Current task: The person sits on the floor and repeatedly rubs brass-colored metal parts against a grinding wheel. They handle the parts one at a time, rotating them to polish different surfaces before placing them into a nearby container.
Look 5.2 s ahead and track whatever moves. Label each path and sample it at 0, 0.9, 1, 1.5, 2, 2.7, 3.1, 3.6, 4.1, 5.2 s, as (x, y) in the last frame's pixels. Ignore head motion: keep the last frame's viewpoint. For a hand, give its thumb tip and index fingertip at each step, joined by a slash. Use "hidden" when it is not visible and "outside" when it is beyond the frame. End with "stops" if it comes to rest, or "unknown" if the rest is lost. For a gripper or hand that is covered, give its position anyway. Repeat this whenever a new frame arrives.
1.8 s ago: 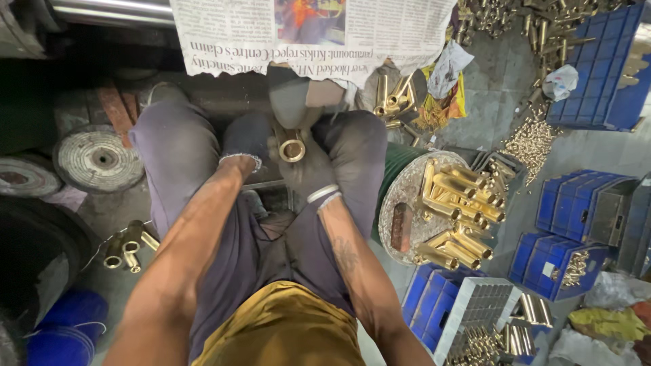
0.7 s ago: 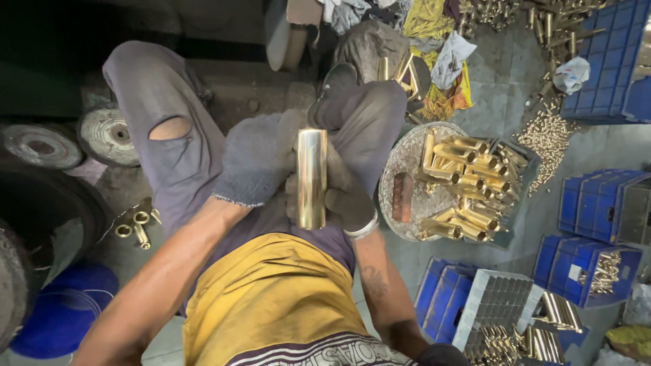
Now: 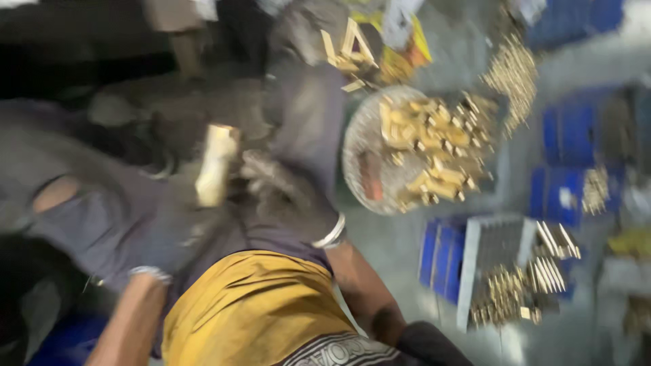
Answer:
brass tube fitting with side arm: (217, 165) (198, 128) (198, 122) (198, 117) (200, 114) (231, 167) (242, 173) (215, 145) (220, 119) (219, 115)
red polishing compound bar: (370, 176) (290, 149) (252, 138) (226, 118) (241, 110) (376, 185) (372, 189) stops
left hand: (234, 209)/(224, 172) (199, 158)/(190, 144) (203, 151)/(193, 133) (210, 140)/(197, 123) (208, 143)/(196, 124) (271, 182)/(265, 159) (255, 232)/(235, 189) (236, 182)/(201, 156) (230, 139)/(197, 132) (238, 120)/(224, 121)
right hand: (266, 203)/(266, 156) (289, 150)/(289, 117) (251, 143)/(250, 115) (211, 121)/(216, 103) (235, 107)/(234, 89) (375, 182)/(388, 171) (277, 154)/(278, 116) (222, 114)/(200, 122) (236, 130)/(215, 141) (232, 110)/(211, 111)

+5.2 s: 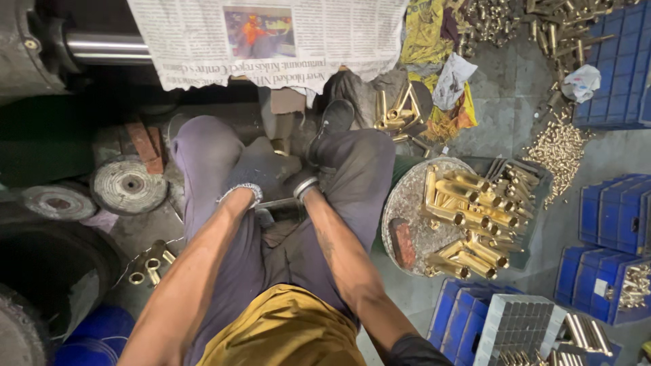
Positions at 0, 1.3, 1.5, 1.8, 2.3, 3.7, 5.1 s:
brass tube fitting with side arm: (280, 150) (266, 152) (268, 153) (273, 148) (271, 147) (297, 241) (277, 163)
left hand: (300, 165)/(286, 161) (289, 163)/(271, 168) (294, 168)/(278, 169) (296, 157)/(268, 160) (298, 156)/(281, 162) (317, 283)/(287, 234) (251, 119)/(290, 153)
right hand: (289, 143)/(271, 141) (265, 167)/(265, 160) (264, 170)/(262, 163) (269, 165)/(267, 158) (272, 173)/(273, 163) (296, 198)/(281, 191) (276, 177)/(287, 158)

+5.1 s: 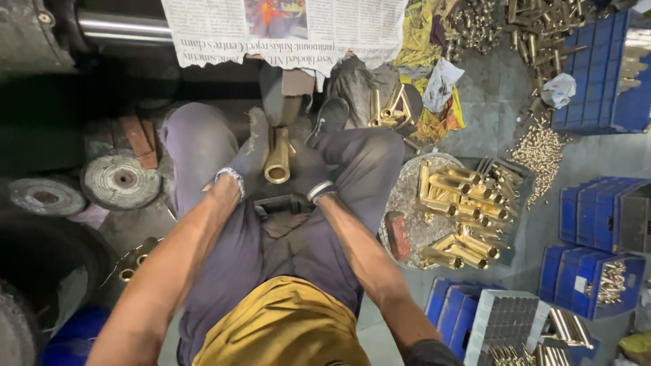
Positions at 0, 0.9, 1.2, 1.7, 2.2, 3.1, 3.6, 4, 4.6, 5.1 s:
brass tube fitting with side arm: (278, 157) (282, 147) (284, 148) (286, 148) (287, 204) (282, 153) (283, 148) (283, 148) (286, 151) (292, 232)
left hand: (254, 111)/(291, 147) (257, 96)/(289, 122) (258, 95)/(288, 119) (256, 98)/(285, 115) (236, 171)/(287, 149) (252, 110)/(292, 136) (253, 102)/(292, 124) (254, 98)/(292, 118) (242, 111)/(292, 126) (236, 204)/(285, 203)
right hand: (275, 171)/(286, 153) (284, 151)/(289, 133) (284, 152)/(288, 136) (283, 153)/(287, 140) (310, 178)/(310, 168) (296, 143)/(297, 137) (299, 142)/(300, 140) (296, 144)/(300, 145) (288, 158)/(291, 150) (307, 192)/(305, 179)

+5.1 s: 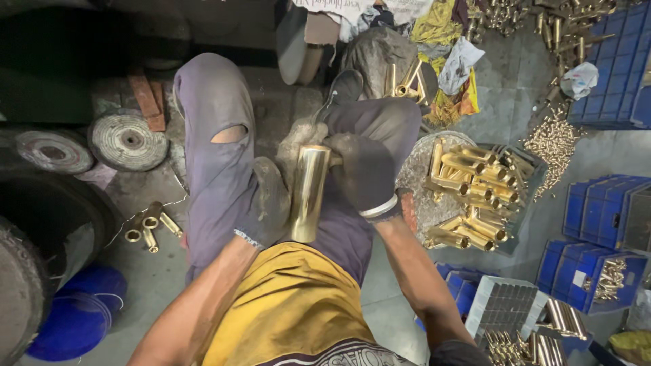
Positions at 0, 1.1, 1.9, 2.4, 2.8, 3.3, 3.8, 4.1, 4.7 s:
brass tube fitting with side arm: (308, 193) (297, 121) (303, 121) (308, 131) (306, 123) (311, 171) (305, 190) (311, 195) (314, 200)
left hand: (255, 160)/(301, 166) (271, 70)/(316, 98) (299, 78)/(306, 83) (307, 136)/(307, 127) (311, 123)/(307, 105) (303, 174)/(289, 142) (318, 245)/(314, 196) (334, 249)/(316, 193) (339, 255)/(314, 198)
right hand: (328, 152)/(326, 139) (317, 101)/(324, 101) (327, 96)/(337, 98) (330, 96)/(333, 83) (328, 95)/(336, 84) (340, 145)/(346, 131) (328, 148)/(346, 136) (333, 149)/(339, 138) (331, 151)/(330, 144)

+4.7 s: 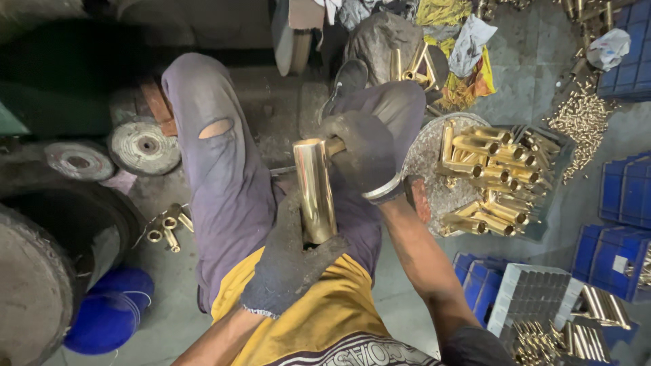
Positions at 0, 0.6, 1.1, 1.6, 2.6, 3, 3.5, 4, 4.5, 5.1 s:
brass tube fitting with side arm: (315, 190) (317, 187) (328, 182) (300, 109) (304, 106) (302, 103) (307, 112) (309, 108) (305, 107) (320, 182)
left hand: (343, 245)/(315, 188) (335, 237)/(309, 186) (338, 231)/(304, 165) (320, 128)/(292, 116) (332, 108)/(296, 109) (330, 101)/(309, 98) (331, 105)/(303, 114) (332, 108)/(306, 114) (328, 98)/(308, 110) (344, 236)/(313, 167)
right hand: (330, 139)/(328, 132) (338, 147)/(332, 132) (347, 129)/(323, 130) (292, 132)/(290, 126) (310, 114)/(305, 111) (310, 113)/(309, 109) (317, 115)/(318, 110) (322, 105)/(324, 105) (319, 118)/(322, 108) (329, 132)/(325, 119)

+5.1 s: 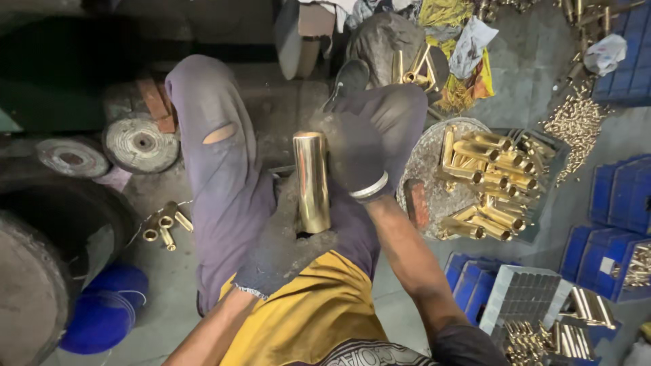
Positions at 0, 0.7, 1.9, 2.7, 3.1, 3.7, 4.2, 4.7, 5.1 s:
brass tube fitting with side arm: (312, 183) (314, 196) (283, 195) outside hidden hidden hidden hidden hidden
brass tube fitting with side arm: (461, 177) (461, 177) (461, 177) (461, 177) (461, 177) (461, 177) (473, 195) (381, 228) (264, 123)
left hand: (335, 237)/(305, 168) (343, 249)/(299, 187) (257, 232)/(245, 208) outside (37, 225)/(38, 208) (320, 154)/(329, 147) (283, 166)/(293, 158) (323, 194)/(333, 188) (265, 160)/(276, 152)
right hand: (322, 133)/(318, 120) (280, 166)/(288, 149) (296, 176)/(305, 153) (246, 221)/(238, 194) (265, 219)/(265, 192) (446, 210)/(470, 199) (465, 190)/(483, 190) (404, 214)/(410, 199) (425, 196)/(443, 187)

